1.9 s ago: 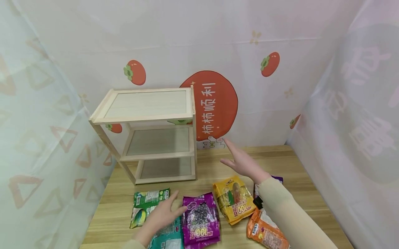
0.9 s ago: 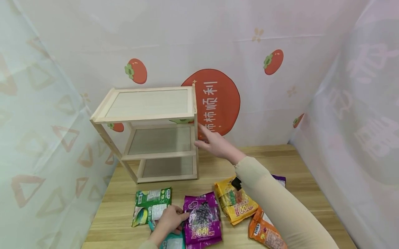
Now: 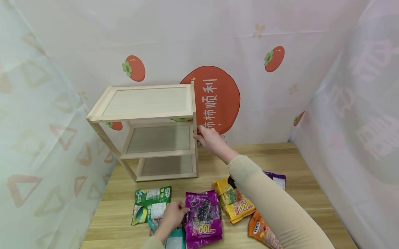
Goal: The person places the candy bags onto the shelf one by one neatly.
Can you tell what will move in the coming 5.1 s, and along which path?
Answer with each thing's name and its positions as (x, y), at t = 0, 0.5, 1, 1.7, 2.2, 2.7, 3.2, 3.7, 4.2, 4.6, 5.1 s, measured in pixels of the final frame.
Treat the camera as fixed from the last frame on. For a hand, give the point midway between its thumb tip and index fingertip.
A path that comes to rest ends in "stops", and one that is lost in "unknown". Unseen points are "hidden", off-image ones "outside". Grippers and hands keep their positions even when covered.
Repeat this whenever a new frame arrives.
large purple grape candy bag: (203, 218) (202, 210) (194, 198) (201, 206) (193, 210) (188, 214) (177, 210) (178, 208) stops
left hand: (184, 212) (186, 201) (185, 188) (193, 203) (186, 216) (177, 218) (163, 218) (162, 218) (167, 216) (167, 214) (168, 206)

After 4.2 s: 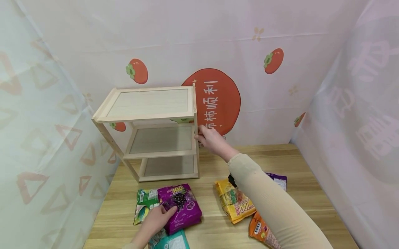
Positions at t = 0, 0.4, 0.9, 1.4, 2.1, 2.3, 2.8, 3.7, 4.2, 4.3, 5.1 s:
large purple grape candy bag: (180, 207) (180, 207) (181, 207) (182, 206) (181, 206) (182, 205) (183, 204) (176, 195) (169, 184) (168, 183) (157, 170)
left hand: (168, 215) (168, 213) (170, 205) (167, 205) (165, 208) (166, 206) (166, 201) (160, 190) (152, 181) (150, 179) (137, 168)

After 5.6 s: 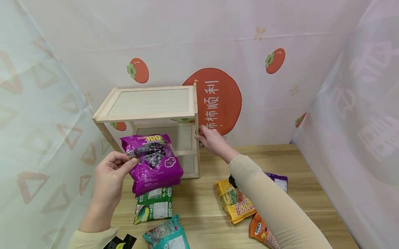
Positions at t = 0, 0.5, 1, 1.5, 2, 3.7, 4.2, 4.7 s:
large purple grape candy bag: (152, 163) (147, 156) (140, 150) (132, 147) (122, 134) hidden (114, 105) (114, 105)
left hand: (130, 160) (120, 153) (110, 145) (100, 141) (86, 128) unknown

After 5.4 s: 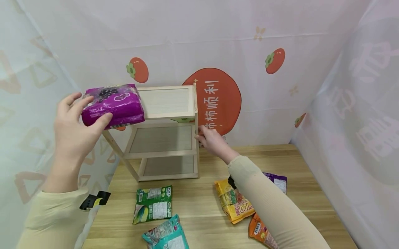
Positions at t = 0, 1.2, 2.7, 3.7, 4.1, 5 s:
large purple grape candy bag: (113, 106) (114, 104) (115, 96) stops
left hand: (96, 106) (109, 112) (108, 99) (111, 105) (112, 106) (92, 118)

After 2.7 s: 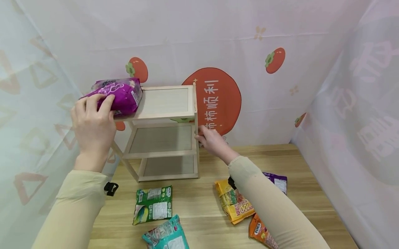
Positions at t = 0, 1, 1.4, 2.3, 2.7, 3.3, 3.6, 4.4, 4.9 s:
left hand: (107, 99) (110, 105) (111, 106) (91, 119) (89, 129) (103, 132) (104, 135) stops
right hand: (192, 135) (192, 135) (193, 135) (193, 135) (192, 136) (193, 136) (193, 136) (195, 137) (219, 153)

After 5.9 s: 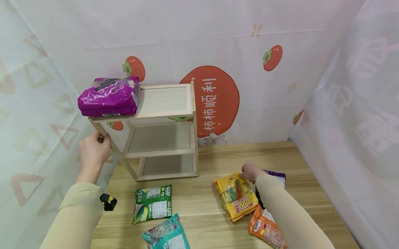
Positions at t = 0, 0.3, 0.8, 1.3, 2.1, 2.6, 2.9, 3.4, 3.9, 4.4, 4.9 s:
yellow mango candy bag: (236, 196) (236, 196) (235, 196) (234, 188) (223, 173) (230, 179) (225, 160) (225, 174) (228, 178) (232, 181) (237, 188)
right hand: (239, 177) (239, 181) (238, 181) (235, 172) (227, 167) (231, 169) (232, 161) (225, 179) (230, 188) (237, 185) (249, 178)

